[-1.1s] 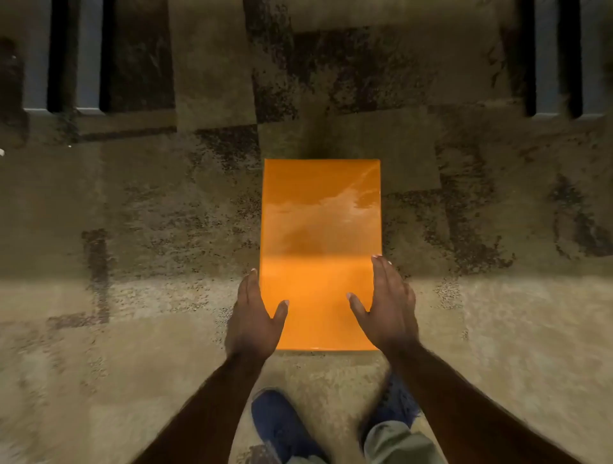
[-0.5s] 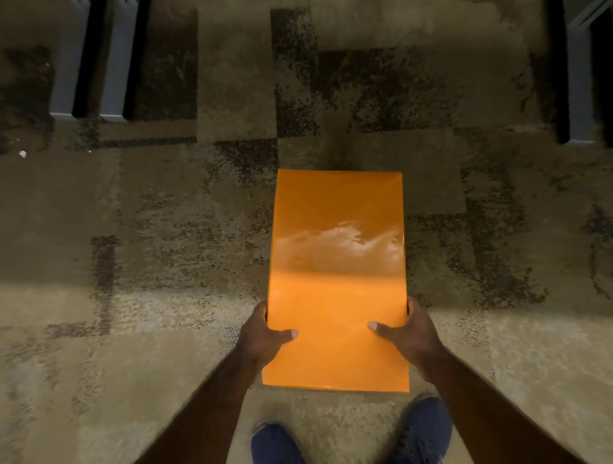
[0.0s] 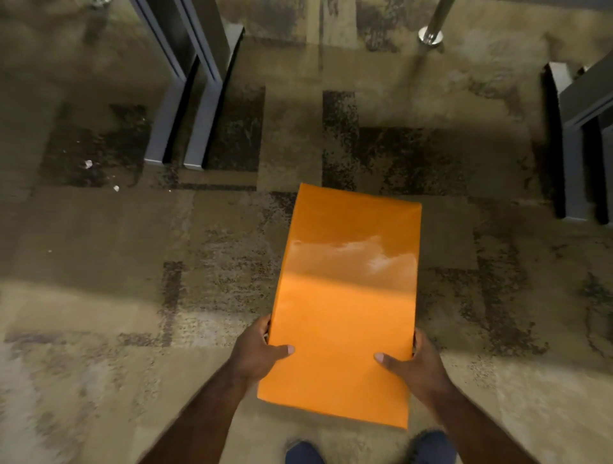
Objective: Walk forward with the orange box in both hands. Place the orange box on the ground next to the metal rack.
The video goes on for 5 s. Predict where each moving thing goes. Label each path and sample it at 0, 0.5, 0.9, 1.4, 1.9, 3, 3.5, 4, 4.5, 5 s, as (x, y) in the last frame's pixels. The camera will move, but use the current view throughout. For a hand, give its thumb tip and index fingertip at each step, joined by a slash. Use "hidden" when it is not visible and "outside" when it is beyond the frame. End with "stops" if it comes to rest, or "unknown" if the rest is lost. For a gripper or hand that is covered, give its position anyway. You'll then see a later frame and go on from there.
orange box: (347, 302) (299, 223) (295, 205) (289, 204) (287, 202) (261, 164) (244, 123) (238, 114) stops
left hand: (294, 345)/(282, 315) (256, 267)/(245, 244) (257, 243)/(249, 225) (253, 236)/(247, 219) (260, 227)/(246, 216) (231, 202)/(220, 192) (216, 157)/(208, 152) (208, 136)/(205, 134) (210, 140)/(204, 127) (209, 143)/(205, 130)
right hand: (373, 352)/(395, 323) (324, 268)/(352, 244) (316, 243)/(340, 227) (310, 237)/(330, 222) (310, 230)/(334, 223) (282, 202)/(294, 197) (263, 157)/(276, 155) (257, 147)/(267, 144) (256, 145)/(270, 144) (256, 145)/(266, 128)

